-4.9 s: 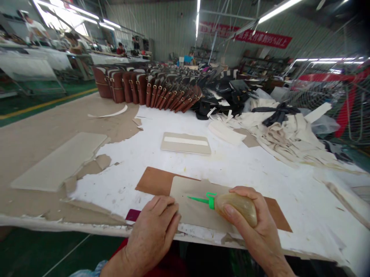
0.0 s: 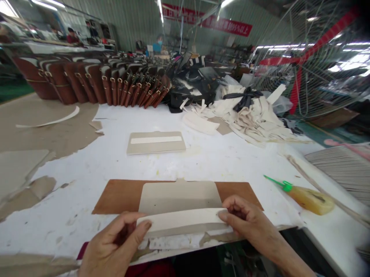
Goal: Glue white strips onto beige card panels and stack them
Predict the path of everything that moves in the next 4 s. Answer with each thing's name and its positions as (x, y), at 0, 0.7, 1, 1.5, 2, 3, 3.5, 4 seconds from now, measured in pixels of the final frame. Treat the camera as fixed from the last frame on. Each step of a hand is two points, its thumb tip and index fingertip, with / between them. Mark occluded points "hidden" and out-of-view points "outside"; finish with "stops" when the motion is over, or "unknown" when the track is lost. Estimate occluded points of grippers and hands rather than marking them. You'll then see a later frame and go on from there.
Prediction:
white strip: (181, 218) (180, 205) (180, 205) (180, 204) (179, 204) (184, 207) stops
left hand: (150, 220)/(145, 224) (149, 206)/(145, 206) (148, 207)/(144, 208) (147, 209)/(143, 209) (148, 209)/(144, 208) (143, 212)/(147, 215) (144, 208)/(147, 210) (145, 209)/(153, 212)
right hand: (219, 211)/(225, 218) (215, 198)/(219, 202) (214, 198)/(219, 201) (215, 198)/(218, 202) (215, 199)/(219, 202) (216, 205)/(218, 208) stops

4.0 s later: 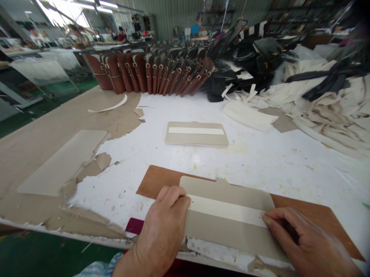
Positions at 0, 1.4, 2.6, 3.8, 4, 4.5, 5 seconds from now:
beige card panel: (225, 212) (221, 210) (208, 173) (220, 192) (233, 212) (242, 222) (257, 235)
white strip: (225, 210) (219, 206) (204, 167) (217, 185) (230, 203) (239, 214) (252, 233)
left hand: (182, 201)/(190, 206) (190, 234)/(184, 201) (162, 183)/(161, 168) (158, 176)/(159, 179) (175, 188)/(174, 194) (192, 198)/(189, 202) (212, 211)/(207, 197)
right hand: (266, 221)/(267, 223) (275, 227)/(270, 209) (254, 153)/(260, 141) (284, 177)/(278, 159) (298, 206)/(291, 185) (301, 221)/(295, 200) (316, 237)/(310, 221)

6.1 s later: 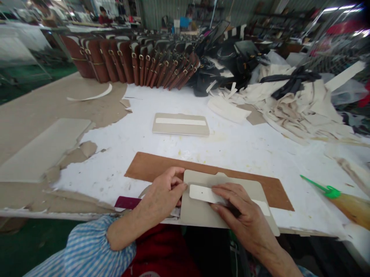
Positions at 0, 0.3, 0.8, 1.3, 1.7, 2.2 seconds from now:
left hand: (185, 185)/(187, 172) (184, 185)/(185, 172) (188, 195)/(189, 183) (191, 194)/(189, 184) (193, 195)/(189, 185) (185, 194)/(184, 190)
right hand: (215, 202)/(211, 191) (215, 202)/(212, 191) (274, 197)/(270, 190) (262, 208)/(257, 198) (263, 207)/(261, 203) (267, 200)/(268, 210)

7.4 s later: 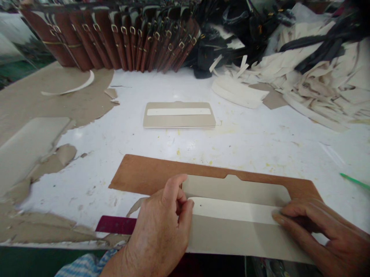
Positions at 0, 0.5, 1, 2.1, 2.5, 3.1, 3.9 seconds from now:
beige card panel: (236, 215) (236, 215) (236, 215) (237, 214) (239, 221) (235, 220) (197, 128)
white strip: (235, 211) (234, 209) (240, 211) (244, 214) (248, 223) (240, 221) (199, 123)
left hand: (183, 199)/(187, 181) (182, 200)/(189, 182) (193, 227)/(206, 209) (207, 238)/(202, 208) (176, 236)/(179, 211) (173, 224)/(168, 191) (144, 156)/(143, 132)

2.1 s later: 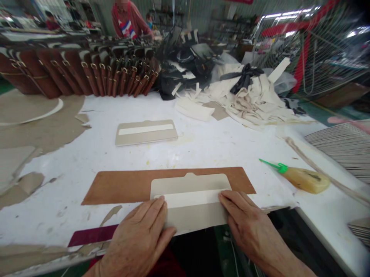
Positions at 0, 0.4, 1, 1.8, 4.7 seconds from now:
beige card panel: (193, 202) (192, 205) (192, 207) (153, 144) (137, 133)
white strip: (193, 199) (193, 203) (192, 205) (153, 141) (137, 131)
left hand: (172, 226)/(169, 205) (145, 230)/(147, 210) (144, 222)/(141, 198) (114, 169)/(113, 151) (35, 206)/(60, 182)
right hand: (234, 209)/(217, 202) (243, 211)/(237, 198) (236, 212)/(238, 200) (196, 143)/(202, 130) unknown

